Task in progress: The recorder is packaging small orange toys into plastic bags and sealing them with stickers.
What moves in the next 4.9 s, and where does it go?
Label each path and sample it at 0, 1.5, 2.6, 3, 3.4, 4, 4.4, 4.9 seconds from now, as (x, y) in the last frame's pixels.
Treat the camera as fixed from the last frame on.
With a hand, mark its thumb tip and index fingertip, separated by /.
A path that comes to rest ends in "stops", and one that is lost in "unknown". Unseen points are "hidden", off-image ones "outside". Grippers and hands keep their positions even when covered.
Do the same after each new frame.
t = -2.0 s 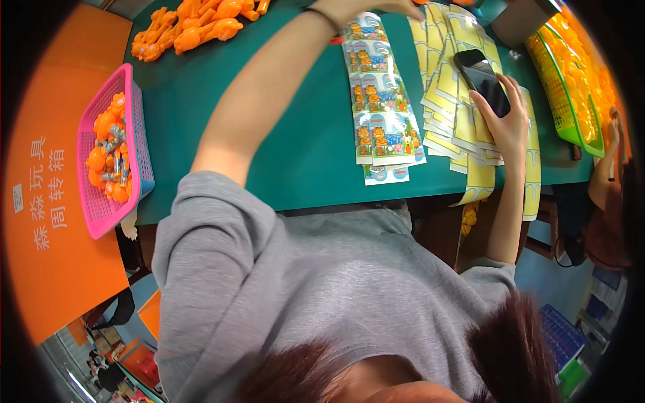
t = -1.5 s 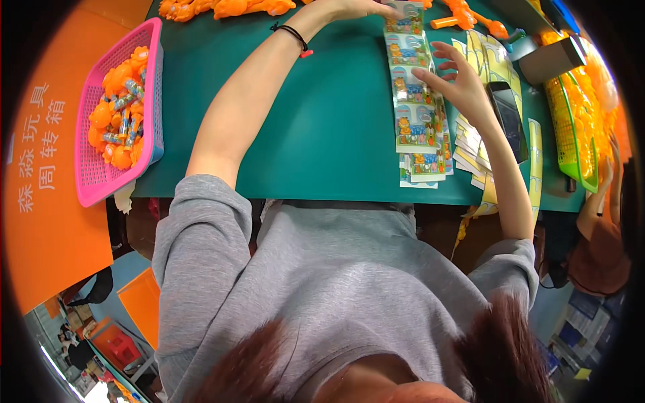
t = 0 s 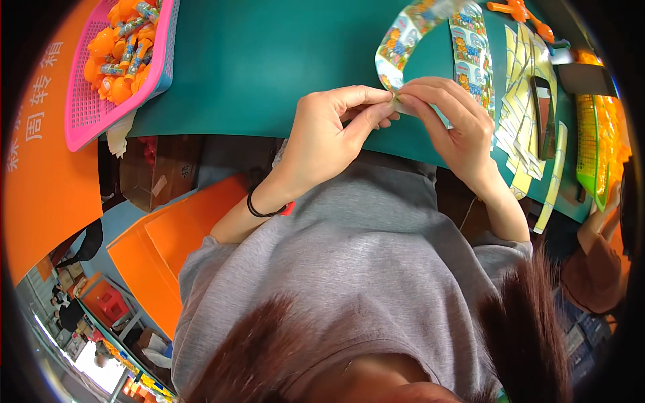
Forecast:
sticker strip with yellow backing: (396, 45) (420, 26) (368, 37) stops
cartoon cat sticker: (397, 101) (371, 70) (375, 18) (384, 3) outside outside (396, 59) (416, 69)
orange cat-head stick toy: hidden hidden (507, 6) (508, 8) (446, 1) (428, 16) (425, 20) (418, 38)
left hand: (386, 105)/(396, 97) (402, 107)/(400, 33) (360, 35)/(357, 34) (387, 53)/(367, 23) (392, 37)/outside (370, 34)/(333, 4) (365, 54)/(368, 47) (402, 74)/(397, 67)
right hand: (410, 103)/(405, 89) (390, 74)/(385, 57) (489, 3)/outside (514, 13)/outside (464, 13)/outside (452, 23)/outside (454, 8)/outside (451, 21)/(418, 1)

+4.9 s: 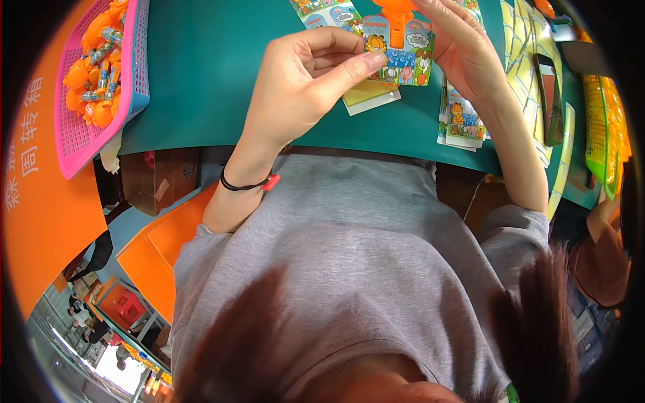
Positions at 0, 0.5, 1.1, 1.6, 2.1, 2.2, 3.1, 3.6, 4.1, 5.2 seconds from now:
cartoon cat sticker: (398, 55) (402, 56) (402, 56) (401, 60) (393, 63) (393, 63) (335, 19) (346, 9) (335, 22) (336, 44)
orange cat-head stick toy: (397, 20) (401, 24) (401, 24) (399, 26) (391, 28) (392, 28) (378, 19) (380, 18) (367, 40) (379, 48)
left hand: (381, 64)/(376, 55) (384, 61)/(379, 53) (385, 62)/(377, 55) (390, 73)/(382, 58) (386, 77)/(369, 65) (387, 77)/(368, 65) (343, 41)/(306, 6) (318, 26)/(309, 23) (312, 23)/outside (340, 58)/(349, 33)
right hand: outside outside outside outside outside outside (397, 43)/outside (417, 14)/(386, 13) (408, 17)/(370, 45) (417, 17)/(385, 36)

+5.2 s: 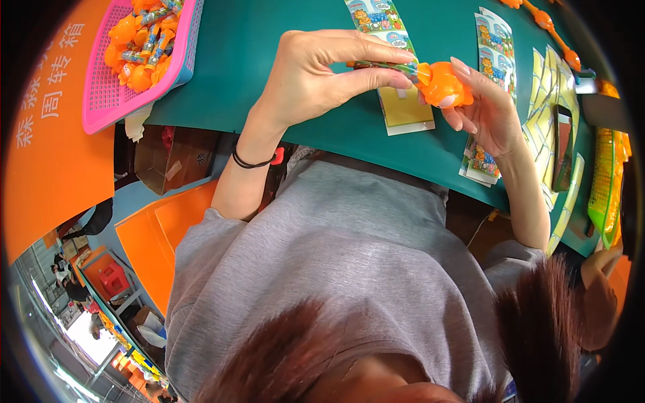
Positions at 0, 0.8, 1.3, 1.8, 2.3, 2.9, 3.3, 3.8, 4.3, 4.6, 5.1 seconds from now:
sticker strip with yellow backing: (393, 48) (393, 48) (372, 43) (416, 74) (417, 70) (422, 74) (418, 71) (425, 67) stops
cartoon cat sticker: (388, 66) (150, 20) (167, 41) stops
cartoon cat sticker: (383, 59) (383, 59) (360, 56) (417, 75) (420, 65) (424, 65) (417, 73) (442, 47) (430, 21) outside (404, 10)
cartoon cat sticker: (377, 17) (377, 17) (370, 17) (427, 32) (410, 32) (420, 32) (414, 40) stops
orange cat-head stick toy: (423, 78) (165, 4) (163, 29) stops
orange cat-head stick toy: outside outside outside outside outside outside outside outside outside (463, 26) (468, 49)
left hand: (392, 80)/(404, 60) (162, 28)/(176, 25) (357, 82)/(341, 56) (399, 99)/(403, 97) (411, 104)/(413, 102) (408, 100)/(409, 101) (419, 126)/(424, 114) (415, 66)/(416, 66) (398, 61)/(387, 35) (407, 52)/outside (395, 46)/(375, 22)
right hand: (461, 57)/(428, 68) (410, 36)/(406, 2) outside (461, 9)/outside (429, 100)/(424, 81) (434, 83)/(428, 75) (425, 78)/(423, 74) (444, 92)/(437, 82) outside (479, 35)/(472, 5) (503, 48)/(480, 17)

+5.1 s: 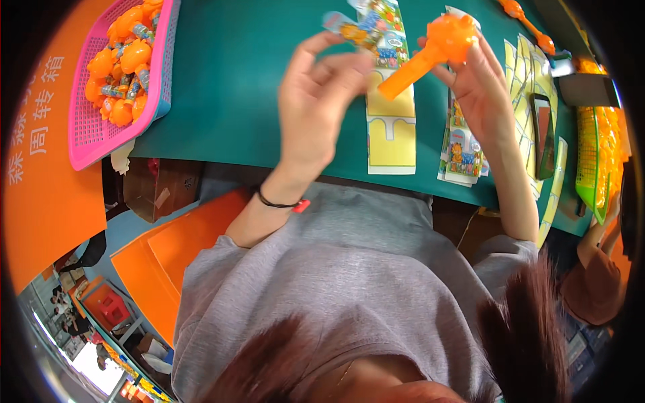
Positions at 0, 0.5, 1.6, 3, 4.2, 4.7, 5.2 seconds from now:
cartoon cat sticker: (358, 30) (422, 111) (427, 111) (412, 125) (386, 64) (373, 56) (360, 54)
orange cat-head stick toy: (435, 53) (427, 71) (431, 77) (420, 91) (418, 68) (405, 74) (395, 67)
left hand: (360, 62)/(340, 39) (402, 106)/(399, 97) (403, 98)/(399, 93) (425, 137)/(396, 52) (378, 78)/(366, 75) (358, 65)/(334, 53) (369, 65)/(350, 36)
right hand: (471, 48)/(447, 18) (475, 53)/(436, 26) (455, 48)/(420, 29) (438, 62)/(412, 39) (444, 75)/(445, 48) (431, 72)/(421, 71) (425, 78)/(409, 44)

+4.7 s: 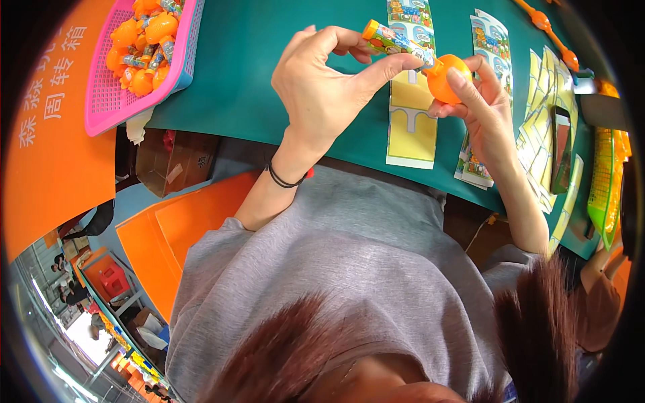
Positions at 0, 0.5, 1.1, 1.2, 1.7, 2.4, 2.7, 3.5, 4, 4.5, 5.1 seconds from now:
sticker strip with yellow backing: (412, 79) (412, 79) (412, 79) (412, 79) (412, 79) (392, 72) (425, 91) (417, 95) (408, 96) (408, 97) (407, 117)
cartoon cat sticker: (401, 46) (389, 43) (392, 72) (394, 71) (378, 84) (149, 57) stops
cartoon cat sticker: (409, 13) (409, 13) (409, 13) (409, 13) (409, 13) (400, 44) (431, 62) (417, 62) (411, 60) (482, 30) (377, 33)
orange cat-head stick toy: (431, 68) (423, 59) (426, 78) (427, 76) (411, 82) (133, 35) stops
left hand: (385, 56)/(362, 41) (397, 56)/(379, 26) (391, 89)/(408, 58) (396, 87)/(414, 61) (396, 89)/(396, 79) (367, 61)/(353, 41) (409, 90)/(414, 87) (413, 97)/(419, 90) (394, 99)/(389, 86) (417, 109)/(417, 99) (351, 43)/(350, 41)
right hand: (457, 70)/(447, 69) (451, 74)/(436, 41) (472, 64)/(436, 70) (470, 67)/(435, 67) (433, 87)/(411, 61) outside (442, 8)/outside (429, 86)/(424, 76) (427, 72)/(424, 62) (486, 42)/(483, 30) outside

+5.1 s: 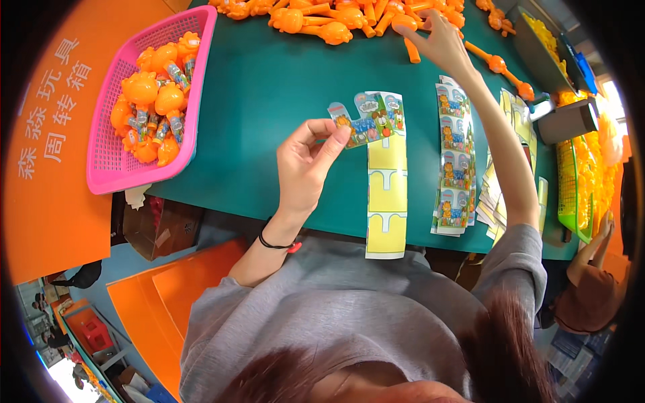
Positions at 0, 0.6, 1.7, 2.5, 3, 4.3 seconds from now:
cartoon cat sticker: (363, 123) (415, 166) (425, 166) (424, 166) (424, 167) (385, 139)
orange cat-head stick toy: (407, 32) (426, 111) (430, 146) (431, 146) (430, 144) (417, 142)
left hand: (341, 132)/(339, 128) (391, 167)/(385, 157) (401, 163)/(401, 156) (404, 165)/(401, 156) (413, 167)/(404, 160) (403, 162)/(369, 113)
right hand: (404, 35)/(420, 17) (431, 109)/(429, 71) (453, 118)/(431, 94) (452, 119)/(431, 93) (451, 120)/(430, 93) (424, 158)/(425, 119)

